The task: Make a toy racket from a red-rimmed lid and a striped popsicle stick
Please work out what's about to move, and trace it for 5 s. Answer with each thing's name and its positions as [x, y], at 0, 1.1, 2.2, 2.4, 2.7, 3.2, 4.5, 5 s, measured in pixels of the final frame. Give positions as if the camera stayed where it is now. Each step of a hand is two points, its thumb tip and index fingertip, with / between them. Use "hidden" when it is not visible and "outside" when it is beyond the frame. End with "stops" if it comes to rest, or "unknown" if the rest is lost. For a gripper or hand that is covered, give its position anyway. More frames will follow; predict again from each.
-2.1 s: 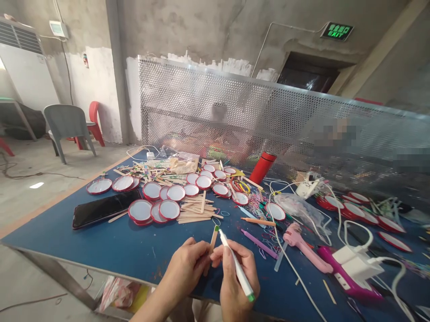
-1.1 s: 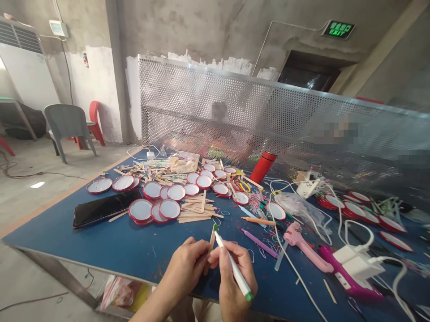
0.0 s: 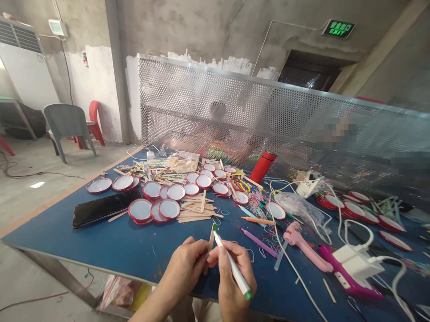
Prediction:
green-tipped popsicle stick: [211, 241] [211, 241] [211, 241] [211, 241] [211, 240] [211, 241] [204, 232] [203, 231]
white marker with green end: [232, 265] [232, 264] [232, 264] [236, 267] [238, 267] [238, 266] [233, 253] [226, 244]
left hand: [206, 251]/[203, 267] [206, 252]/[203, 267] [208, 251]/[202, 266] [207, 251]/[203, 267] [208, 251]/[204, 267] [208, 250]/[204, 267] [209, 240]/[203, 249] [210, 242]/[205, 248]
right hand: [224, 245]/[222, 246] [224, 247]/[222, 246] [225, 245]/[222, 247] [227, 247]/[223, 247] [229, 246]/[226, 247] [230, 245]/[228, 247] [228, 242]/[222, 236] [221, 238]/[217, 229]

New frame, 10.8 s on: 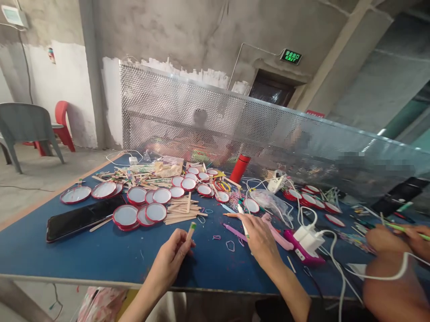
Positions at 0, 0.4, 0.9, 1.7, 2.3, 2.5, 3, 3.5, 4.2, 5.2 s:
white marker with green end: [243, 220] [235, 219] [225, 218] stops
orange marker: [232, 216] [233, 216] [230, 202] [221, 226] [208, 261] [207, 263] [207, 262] [213, 264] [212, 264] [205, 267]
left hand: [192, 237]/[190, 245] [190, 242]/[187, 250] [191, 250]/[188, 262] [191, 252]/[190, 267] stops
right hand: [247, 223]/[234, 214] [239, 214]/[234, 217] [231, 197]/[227, 195] unknown

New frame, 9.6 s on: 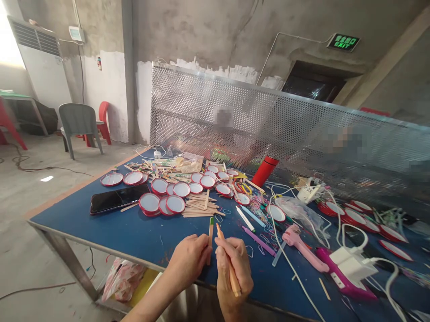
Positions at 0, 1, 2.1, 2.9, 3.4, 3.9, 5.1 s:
orange marker: [229, 262] [229, 262] [233, 238] [236, 232] stops
purple marker: [259, 241] [259, 241] [259, 241] [255, 234] [261, 231] [249, 237] [249, 237]
light blue marker: [253, 216] [253, 216] [253, 216] [253, 216] [253, 216] [250, 210] [254, 230]
left hand: [207, 244]/[207, 258] [208, 244]/[207, 260] [206, 236]/[202, 249] stops
right hand: [222, 248]/[216, 240] [222, 244]/[218, 244] [234, 232]/[226, 225] [259, 231]/[261, 238] [265, 228]/[260, 224] [254, 218]/[254, 216] [267, 220]/[271, 215]

